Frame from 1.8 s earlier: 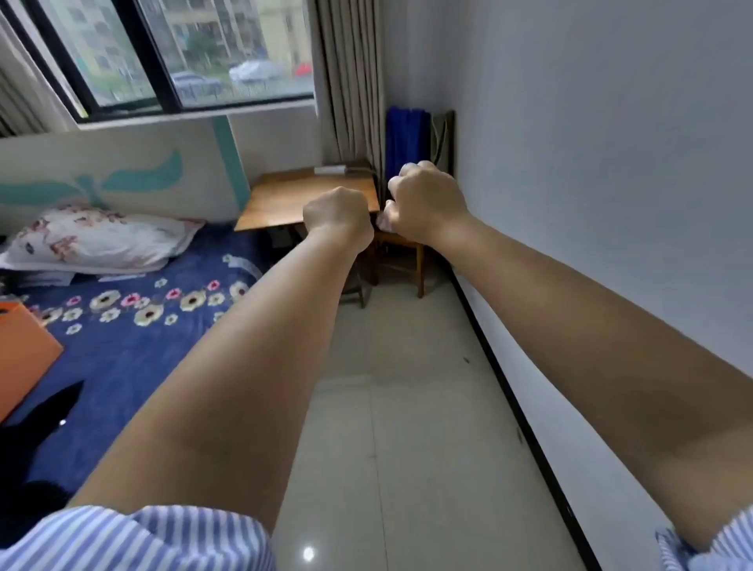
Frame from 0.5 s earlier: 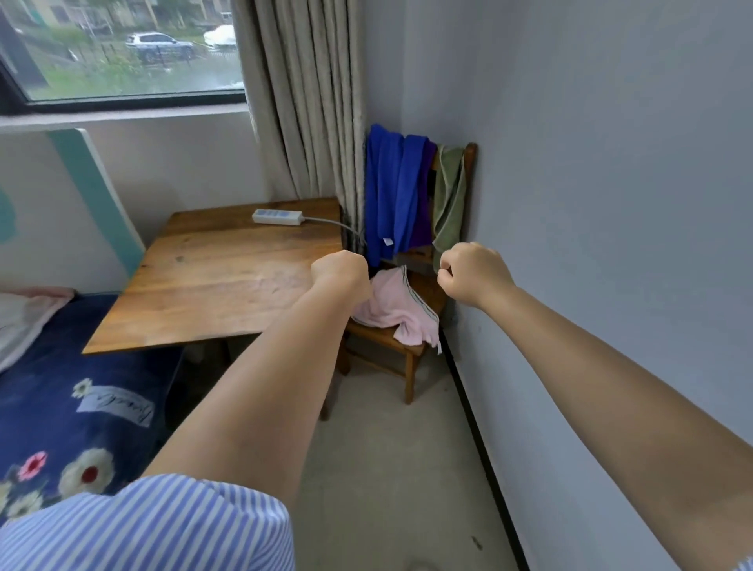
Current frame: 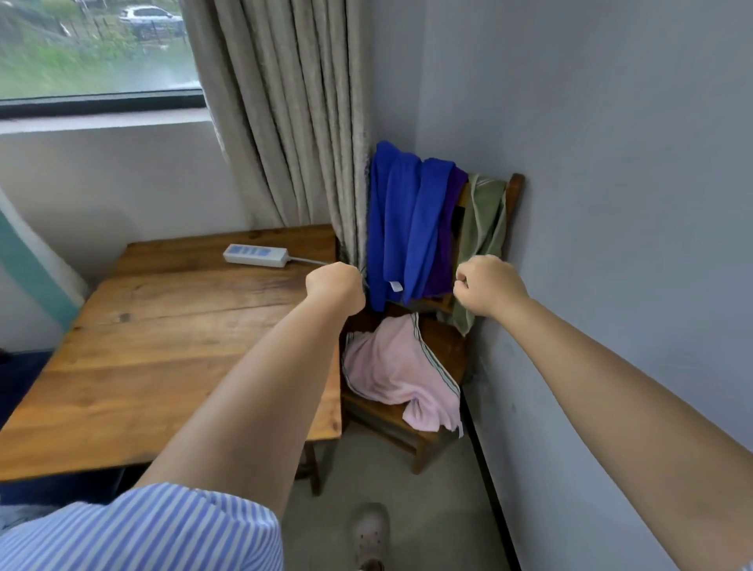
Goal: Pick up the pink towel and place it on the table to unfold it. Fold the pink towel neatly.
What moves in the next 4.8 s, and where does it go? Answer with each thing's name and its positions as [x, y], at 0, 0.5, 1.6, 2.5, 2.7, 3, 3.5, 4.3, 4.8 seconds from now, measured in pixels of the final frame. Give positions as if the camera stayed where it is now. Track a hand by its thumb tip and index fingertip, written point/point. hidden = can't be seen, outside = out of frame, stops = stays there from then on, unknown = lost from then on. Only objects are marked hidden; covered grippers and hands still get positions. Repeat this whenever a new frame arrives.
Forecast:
pink towel with striped edges: [401, 370] [401, 370] [396, 354] [240, 187] [156, 218] [179, 343] [201, 350] [181, 341] [91, 171]
left hand: [353, 288]/[348, 288] [372, 296]/[371, 299] [374, 364]/[370, 371] [182, 131]/[186, 148] [83, 175]/[91, 194] [105, 358]/[112, 364] [129, 371]/[130, 371] [130, 320]/[136, 330] [5, 152]/[28, 163]
right hand: [460, 274]/[463, 276] [431, 291]/[433, 296] [417, 344]/[416, 348] [258, 131]/[258, 132] [178, 150]/[181, 155] [229, 316]/[231, 326] [245, 324]/[251, 332] [210, 295]/[218, 305] [140, 138]/[150, 146]

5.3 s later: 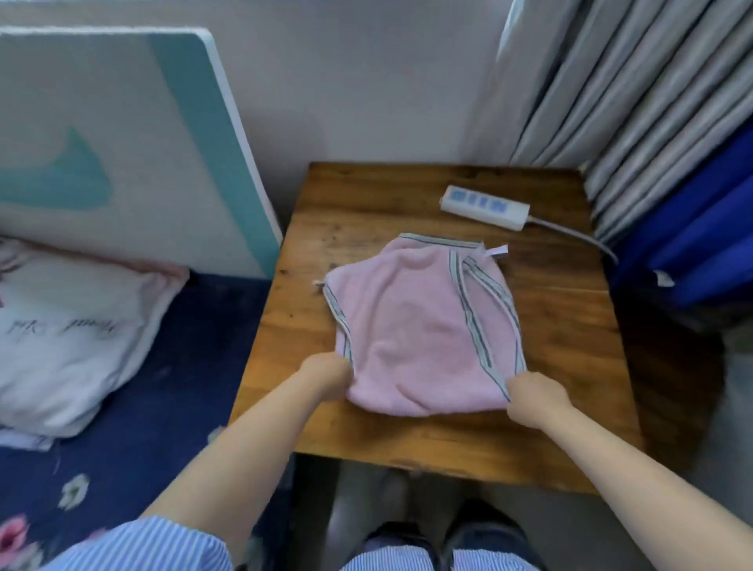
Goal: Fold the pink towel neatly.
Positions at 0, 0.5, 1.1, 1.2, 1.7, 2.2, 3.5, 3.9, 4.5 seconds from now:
pink towel with striped edges: [421, 330] [416, 335] [417, 331] [417, 331] [418, 319] [416, 325] [426, 307] [443, 317] [438, 311]
left hand: [339, 379]/[338, 380] [354, 359]/[351, 366] [334, 275]/[330, 266] [330, 275]/[328, 267] [336, 294]/[331, 289] [324, 269]/[332, 268] [360, 232]/[369, 218] [412, 246]/[413, 249] [370, 254]/[369, 254]
right hand: [515, 395]/[511, 390] [473, 349]/[475, 357] [450, 261]/[453, 255] [445, 258]/[448, 247] [442, 285]/[445, 273] [426, 260]/[439, 259] [473, 265]/[470, 268] [509, 259]/[510, 268] [491, 262]/[486, 255]

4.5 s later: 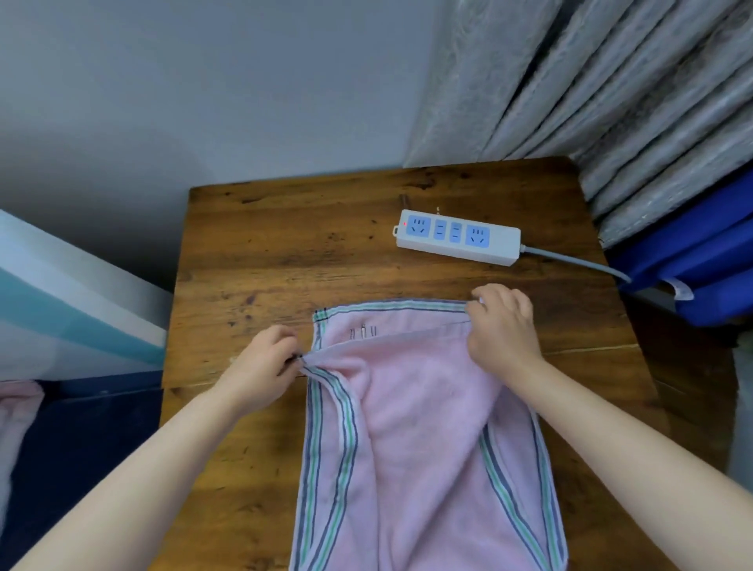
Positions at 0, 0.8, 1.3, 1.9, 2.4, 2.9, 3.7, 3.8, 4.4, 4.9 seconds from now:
pink towel with striped edges: [424, 438] [415, 425] [423, 427] [415, 434] [336, 221] [325, 451] [293, 391] [308, 414] [331, 461] [333, 459]
left hand: [303, 354]/[302, 348] [319, 311]/[319, 309] [303, 314]/[309, 308] [287, 311]/[289, 309] [12, 199]/[26, 168] [24, 396]/[76, 369] [32, 436]/[33, 444] [120, 492]/[135, 486] outside outside/[238, 569]
right hand: [485, 334]/[475, 320] [483, 318]/[477, 307] [531, 314]/[528, 316] [507, 305]/[500, 308] [634, 65]/[589, 72] [592, 343]/[555, 324] [529, 424]/[522, 431] [519, 478]/[494, 471] [474, 569]/[466, 561] [445, 552]/[463, 570]

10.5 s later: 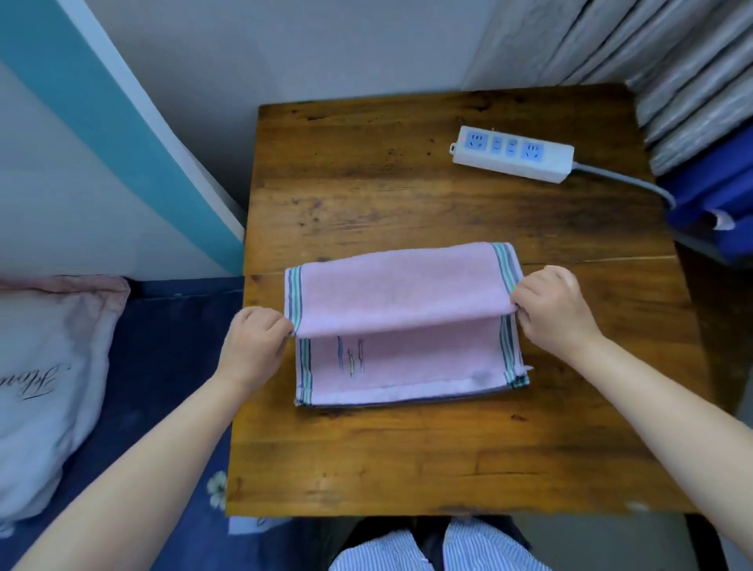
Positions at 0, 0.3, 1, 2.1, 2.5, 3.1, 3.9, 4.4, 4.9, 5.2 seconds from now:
pink towel with striped edges: [405, 320] [409, 339] [411, 349] [407, 346] [403, 348] [406, 348] [332, 355] [345, 350] [343, 344] [338, 341]
left hand: [273, 332]/[281, 336] [277, 375]/[280, 385] [265, 462]/[290, 441] [432, 325]/[402, 284] [431, 327]/[401, 322] [412, 339]/[385, 294] [263, 393]/[251, 370] [332, 391]/[302, 355] [327, 448]/[320, 395] [333, 428]/[315, 371]
right hand: [530, 309]/[524, 311] [542, 355]/[539, 352] [555, 429]/[539, 415] [495, 330]/[497, 295] [498, 350]/[518, 313] [488, 345]/[489, 342] [360, 368]/[356, 368] [340, 327]/[339, 291] [387, 388]/[368, 382] [392, 391]/[377, 383]

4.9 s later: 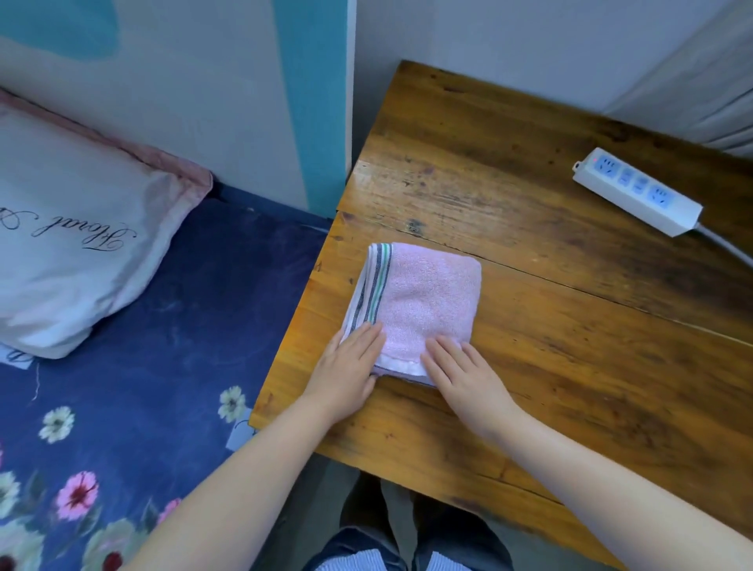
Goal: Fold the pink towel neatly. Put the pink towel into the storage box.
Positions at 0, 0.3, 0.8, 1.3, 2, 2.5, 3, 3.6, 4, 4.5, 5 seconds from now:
pink towel with striped edges: [415, 310] [417, 303] [398, 430] outside outside hidden outside outside outside outside outside
left hand: [364, 401]/[372, 350] [380, 385]/[382, 324] [365, 480]/[352, 470] outside outside unknown
right hand: [449, 366]/[428, 354] [456, 369]/[443, 356] [485, 474]/[422, 397] outside outside unknown

